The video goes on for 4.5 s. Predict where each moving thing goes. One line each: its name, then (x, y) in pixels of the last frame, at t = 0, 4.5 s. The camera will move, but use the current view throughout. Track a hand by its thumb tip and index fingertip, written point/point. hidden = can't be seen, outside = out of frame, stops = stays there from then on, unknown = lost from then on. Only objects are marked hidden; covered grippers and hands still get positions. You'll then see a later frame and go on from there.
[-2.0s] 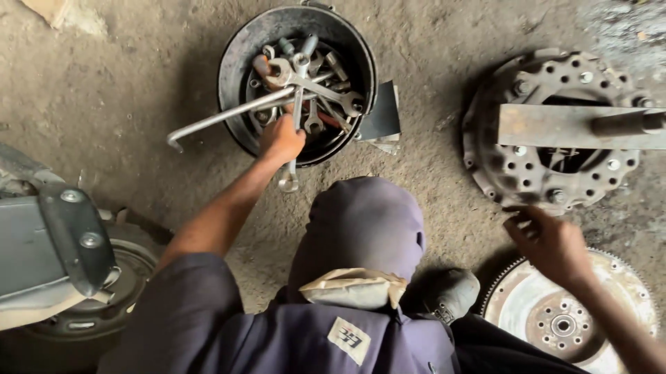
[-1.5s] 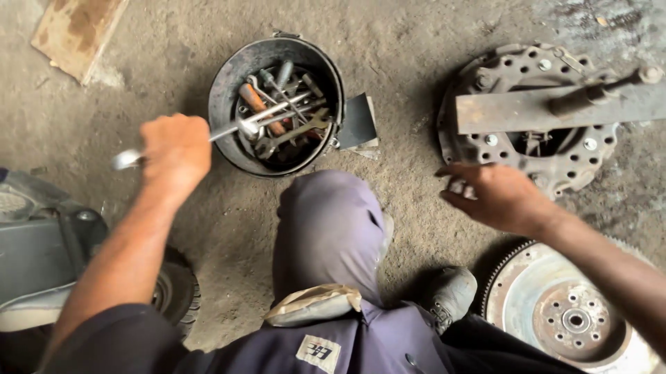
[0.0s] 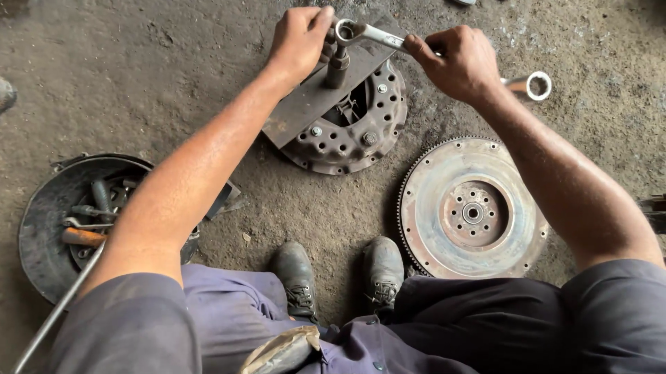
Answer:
long silver double-ended ring spanner: (442, 56) (422, 73)
right hand: (410, 43)/(426, 65) (373, 71)/(389, 9)

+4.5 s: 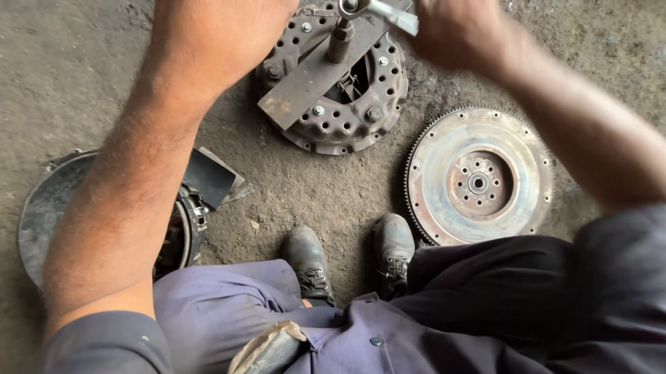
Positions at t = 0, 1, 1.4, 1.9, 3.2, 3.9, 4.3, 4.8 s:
long silver double-ended ring spanner: (447, 36) outside (372, 108) outside outside outside (449, 33) outside
right hand: (397, 37)/outside (433, 5)/outside (368, 124)/(347, 61) outside outside outside (367, 14)/outside (253, 21)/outside

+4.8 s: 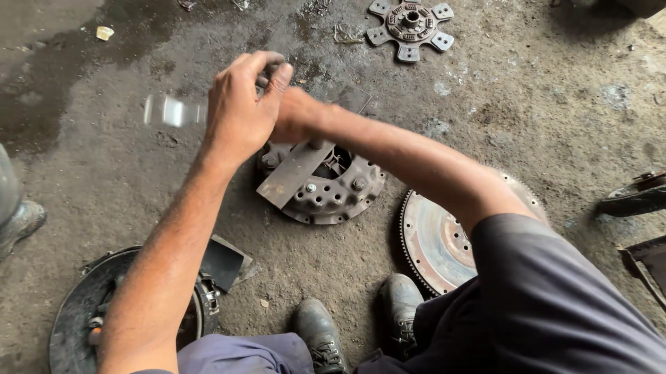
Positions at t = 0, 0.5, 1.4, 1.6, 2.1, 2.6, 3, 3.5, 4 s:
long silver double-ended ring spanner: (237, 114) (405, 104) (353, 52) (407, 124) (241, 135) (393, 93) (264, 177) (366, 62) (259, 174)
left hand: (289, 68)/(280, 61) (286, 75)/(277, 68) (290, 79)/(280, 71) (286, 80)/(279, 73) (285, 77)/(277, 71) (278, 87)/(269, 80) (293, 82)/(283, 77) (288, 86)/(280, 77) (285, 85)/(274, 70)
right hand: (261, 130)/(252, 111) (339, 99)/(348, 57) (332, 70)/(331, 35) (358, 118)/(361, 77) (256, 153)/(246, 134) (344, 96)/(360, 55) (274, 187)/(271, 162) (325, 75)/(340, 44) (272, 192)/(258, 168)

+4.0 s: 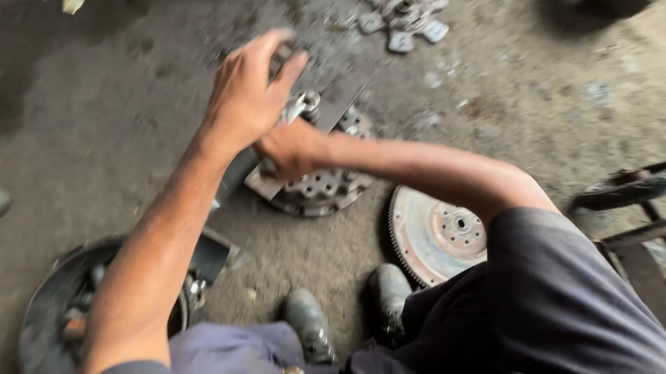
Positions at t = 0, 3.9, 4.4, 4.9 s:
long silver double-ended ring spanner: (258, 152) (411, 93) (417, 93) (422, 93)
left hand: (302, 56)/(289, 37) (380, 190)/(360, 157) (387, 192)/(373, 164) (387, 196)/(382, 165)
right hand: (272, 171)/(258, 145) (372, 92)/(379, 93) stops

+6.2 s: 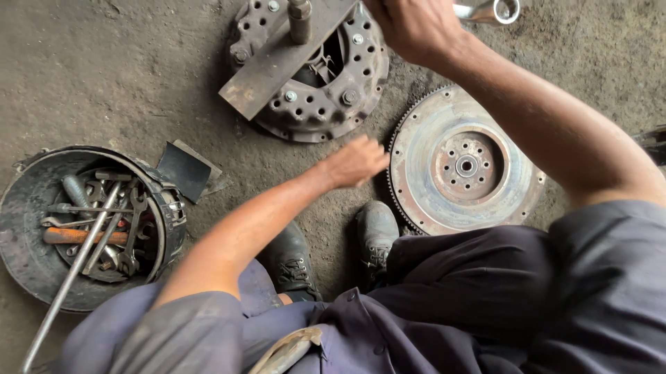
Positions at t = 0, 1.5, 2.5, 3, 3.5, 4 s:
long silver double-ended ring spanner: (411, 6) outside outside (204, 103) outside (191, 112)
left hand: (372, 158)/(368, 158) (254, 101)/(221, 57) (257, 104)/(225, 60) (256, 103)/(223, 59) (260, 105)/(226, 58) (242, 104)/(201, 74)
right hand: outside/(383, 9) outside outside (209, 143)/(180, 109) outside (184, 129)/(158, 99)

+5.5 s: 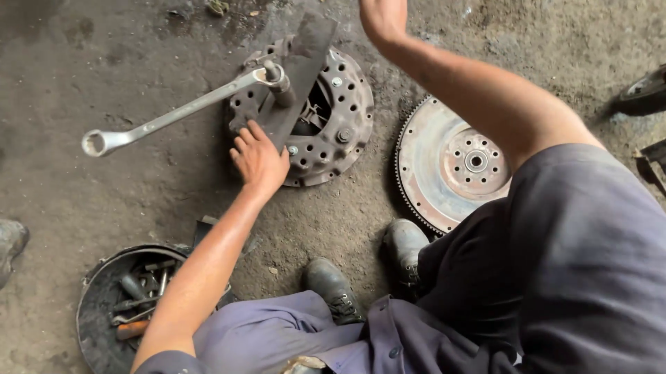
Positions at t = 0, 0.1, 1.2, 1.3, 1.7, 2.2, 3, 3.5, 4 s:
long silver double-ended ring spanner: (182, 111) (182, 111) (182, 111) (182, 111) (183, 128) (297, 12) (243, 160) (215, 126) hidden
flat rectangular steel bar: (289, 91) (290, 93) (279, 100) (272, 111) (275, 119) stops
left hand: (288, 149)/(249, 121) (289, 147)/(250, 121) (267, 137)/(247, 112) (277, 143)/(242, 111) (276, 164)/(251, 136) (276, 163)/(250, 128) (286, 164)/(259, 127) (282, 163)/(256, 127) (273, 168)/(245, 132)
right hand: (368, 11)/(366, 20) (364, 22)/(359, 26) (323, 21)/(334, 30) (284, 33)/(294, 33) (193, 161)/(185, 158) (263, 17)/(285, 14) (179, 183)/(180, 164) (169, 160)/(151, 158) unknown

